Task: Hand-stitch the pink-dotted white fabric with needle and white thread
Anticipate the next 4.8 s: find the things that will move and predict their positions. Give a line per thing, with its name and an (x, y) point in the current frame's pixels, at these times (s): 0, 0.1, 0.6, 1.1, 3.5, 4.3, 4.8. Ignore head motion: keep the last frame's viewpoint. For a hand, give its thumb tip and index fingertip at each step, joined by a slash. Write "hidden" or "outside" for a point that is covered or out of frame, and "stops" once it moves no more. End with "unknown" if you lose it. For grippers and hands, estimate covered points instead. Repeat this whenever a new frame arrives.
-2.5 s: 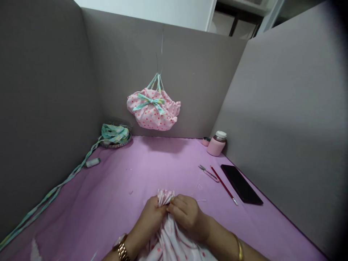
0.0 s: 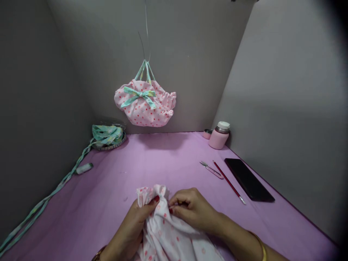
needle with white thread: (169, 204) (170, 204) (174, 201) (179, 198) hidden hidden hidden
left hand: (162, 200)/(166, 196) (164, 200)/(166, 199) (163, 199)/(165, 201) (164, 198)/(166, 198) (161, 198)/(161, 198) stops
right hand: (171, 210)/(168, 210) (172, 209)/(172, 214) (193, 235)/(192, 239) (180, 198)/(183, 203) (169, 219)/(170, 219) (224, 231)/(213, 227) (168, 236)/(171, 238)

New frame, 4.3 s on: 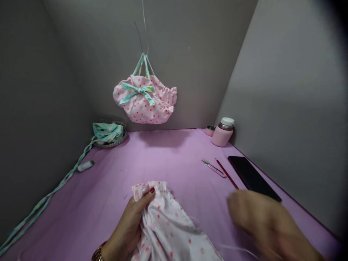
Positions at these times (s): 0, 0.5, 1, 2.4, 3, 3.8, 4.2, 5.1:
pink-dotted white fabric: (163, 228) (157, 235) (155, 235) (163, 232) (167, 229) stops
left hand: (157, 192)/(161, 191) (157, 195)/(160, 197) (161, 198)/(163, 201) (160, 196)/(163, 193) (164, 196)/(169, 193) (161, 198)/(167, 196) (158, 195)/(167, 196) (164, 201)/(169, 197)
right hand: (224, 235)/(213, 229) (166, 238)/(169, 239) (162, 236)/(166, 227) (178, 193)/(179, 195) (178, 191)/(186, 199) (181, 198)/(186, 203) (180, 202)/(192, 205) (183, 187)/(180, 190)

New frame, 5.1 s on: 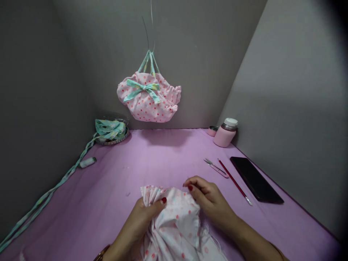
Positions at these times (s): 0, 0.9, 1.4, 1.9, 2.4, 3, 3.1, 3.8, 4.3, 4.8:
needle with white thread: (185, 184) (177, 191) (173, 201) (172, 204) (174, 208) stops
left hand: (169, 199)/(174, 195) (170, 201)/(172, 196) (170, 201)/(174, 192) (171, 204)/(173, 196) (172, 207)/(174, 202) (170, 204)/(173, 200) (171, 204)/(172, 201) (169, 203)/(167, 206) (173, 202)/(176, 199) (174, 205)/(174, 201)
right hand: (188, 185)/(185, 189) (180, 193)/(177, 200) (182, 206)/(170, 206) (180, 208)/(170, 209) (177, 212)/(177, 217) (179, 211)/(176, 216) (179, 211)/(176, 217) (180, 209)/(176, 216) (175, 210)/(173, 215) (176, 209)/(171, 212)

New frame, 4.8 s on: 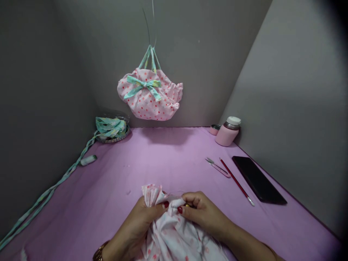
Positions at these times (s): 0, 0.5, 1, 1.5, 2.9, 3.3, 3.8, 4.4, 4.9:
left hand: (175, 205)/(175, 201) (175, 204)/(172, 199) (175, 204)/(175, 202) (175, 205)/(175, 199) (171, 202)/(173, 198) (167, 209)/(168, 211) (169, 204)/(167, 202) (173, 204)/(174, 201) (176, 207)/(176, 202)
right hand: (177, 210)/(172, 212) (176, 208)/(171, 207) (176, 209)/(172, 213) (175, 207)/(173, 213) (176, 209)/(175, 215) (179, 210)/(182, 221) (178, 209)/(180, 217) (176, 210)/(173, 217) (175, 209)/(169, 213)

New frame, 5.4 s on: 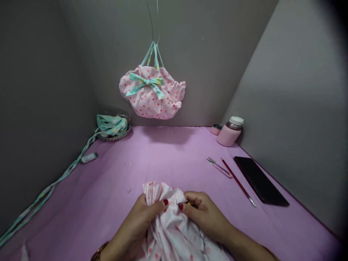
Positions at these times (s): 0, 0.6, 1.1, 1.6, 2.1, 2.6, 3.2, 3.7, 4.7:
pink-dotted white fabric: (171, 230) (172, 230) (172, 230) (171, 231) (172, 230) (172, 233) (178, 237) (173, 237) (176, 231)
needle with white thread: (175, 204) (175, 206) (174, 205) (174, 206) (175, 202) (176, 203) (181, 210) (182, 207) (182, 204)
left hand: (171, 202)/(175, 197) (172, 205)/(169, 204) (173, 203)/(170, 202) (174, 205)/(176, 198) (175, 205)/(177, 196) (179, 206)/(179, 199) (187, 214)/(184, 210) (177, 213)/(175, 213) (176, 204)/(176, 201)
right hand: (178, 205)/(177, 211) (180, 209)/(185, 219) (179, 207)/(180, 217) (178, 206)/(175, 214) (179, 198)/(176, 194) (181, 204)/(175, 205) (187, 214)/(180, 222) unknown

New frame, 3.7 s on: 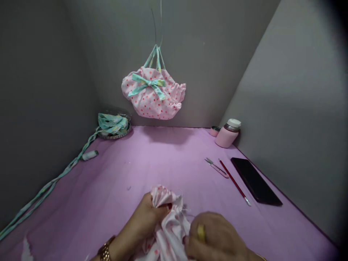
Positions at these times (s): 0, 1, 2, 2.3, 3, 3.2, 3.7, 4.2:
needle with white thread: (180, 204) (180, 201) (182, 200) (213, 163) (185, 194) (200, 175) (212, 165) hidden
left hand: (175, 209)/(173, 209) (174, 200)/(174, 198) (173, 200)/(173, 196) (172, 200)/(170, 198) (173, 200)/(172, 197) (172, 201)/(170, 199) (172, 200)/(169, 199) (172, 200)/(172, 196)

